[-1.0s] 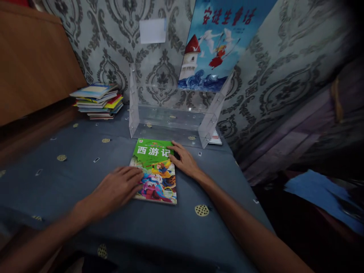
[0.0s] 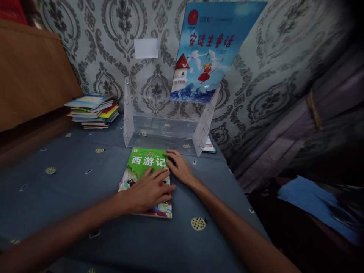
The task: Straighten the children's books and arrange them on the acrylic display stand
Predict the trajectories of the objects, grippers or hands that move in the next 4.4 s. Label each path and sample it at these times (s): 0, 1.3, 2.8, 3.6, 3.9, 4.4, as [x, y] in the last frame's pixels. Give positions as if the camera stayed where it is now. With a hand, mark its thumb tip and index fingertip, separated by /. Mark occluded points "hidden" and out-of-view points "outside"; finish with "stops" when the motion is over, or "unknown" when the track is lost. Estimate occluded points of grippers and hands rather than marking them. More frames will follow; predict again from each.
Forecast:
green Journey to the West book: [146, 180] [133, 181] [132, 181] [134, 183] [131, 186] [131, 186]
left hand: [171, 196]/[173, 187] [162, 179]/[159, 174] [163, 179]/[160, 172] [154, 192]/[155, 178] [133, 231]/[151, 199] [130, 226]/[144, 211]
right hand: [167, 160]/[161, 155] [173, 158]/[167, 155] [175, 162]/[168, 160] [163, 165]/[158, 158] [163, 170]/[158, 161] [152, 186]/[147, 183]

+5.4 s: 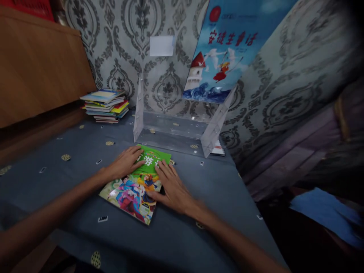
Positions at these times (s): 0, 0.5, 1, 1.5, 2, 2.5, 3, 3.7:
green Journey to the West book: [140, 180] [140, 180] [140, 180] [140, 180] [140, 180] [140, 180] [140, 180] [146, 170]
left hand: [143, 161]/[144, 151] [144, 152]/[146, 146] [142, 151]/[146, 146] [141, 151]/[144, 145] [139, 150]/[142, 145] [137, 145]/[137, 140] [138, 147]/[141, 144] [138, 133]/[140, 129]
right hand: [146, 194]/[152, 166] [152, 173]/[159, 156] [153, 174]/[158, 157] [152, 173]/[158, 157] [153, 174]/[158, 157] [154, 174]/[158, 158] [154, 173]/[159, 156] [170, 153]/[164, 155]

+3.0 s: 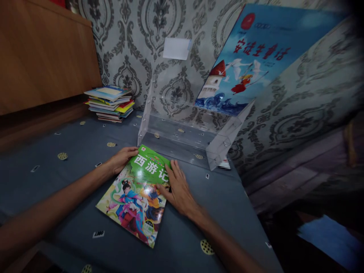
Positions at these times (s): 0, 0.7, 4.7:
green Journey to the West book: [139, 190] [151, 183] [179, 171]
left hand: [141, 153]/[145, 150] [146, 141]/[147, 136] [156, 161]/[160, 160]
right hand: [157, 184]/[163, 164] [179, 167]/[170, 166] [204, 187]/[197, 186]

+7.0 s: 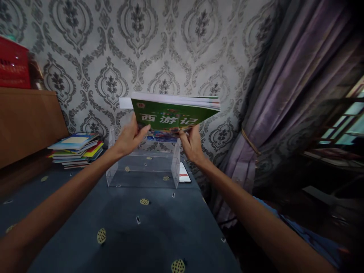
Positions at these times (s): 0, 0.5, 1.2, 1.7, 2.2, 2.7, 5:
green Journey to the West book: [169, 123] [167, 132] [163, 135] [164, 134] stops
left hand: [149, 127]/[146, 116] [152, 136]/[149, 126] [150, 133]/[148, 131] [150, 132]/[146, 130] [151, 134]/[147, 133] [150, 134]/[146, 132] [158, 204]/[161, 206]
right hand: [180, 129]/[182, 122] [179, 137]/[178, 131] [179, 134]/[178, 131] [179, 134]/[179, 132] [181, 138]/[180, 136] [179, 136]/[181, 131] outside

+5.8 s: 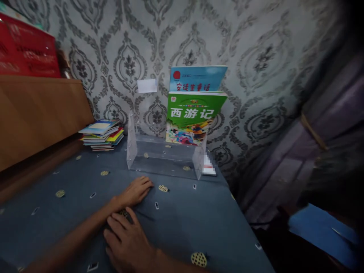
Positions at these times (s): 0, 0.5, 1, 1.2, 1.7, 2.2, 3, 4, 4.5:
blue book with cream panel and barcode: [99, 127] [99, 127] [98, 127] [98, 128] [94, 133] [90, 173] [100, 221] [128, 192] [131, 190]
left hand: [150, 188]/[154, 189] [103, 139]/[102, 135] [99, 135]/[105, 132] [99, 134]/[104, 133] [95, 142]/[100, 140] [99, 184]/[104, 182] outside/[94, 266] [149, 212]/[154, 196] [148, 207]/[152, 194]
right hand: [102, 248]/[104, 231] [107, 244]/[109, 239] [106, 241]/[112, 238] [106, 244]/[110, 240] [111, 243]/[112, 240] [111, 238]/[106, 238] [118, 220]/[113, 217] [160, 195]/[154, 191] [163, 197]/[154, 192]

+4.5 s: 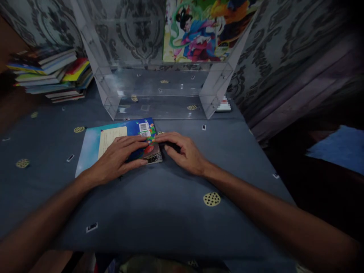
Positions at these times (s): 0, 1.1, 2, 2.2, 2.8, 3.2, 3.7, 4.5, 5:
left hand: [147, 162]/[150, 145] [143, 157]/[150, 143] [146, 162]/[152, 149] [144, 157]/[152, 142] [148, 162]/[152, 157] [146, 160]/[151, 154] [145, 161]/[154, 157] [142, 159]/[156, 154] [140, 153]/[153, 141]
right hand: [166, 147]/[152, 143] [164, 161]/[157, 157] [164, 157]/[157, 156] [164, 157]/[157, 156] [166, 152]/[160, 154] [169, 161]/[160, 163] [168, 169]/[159, 165] stops

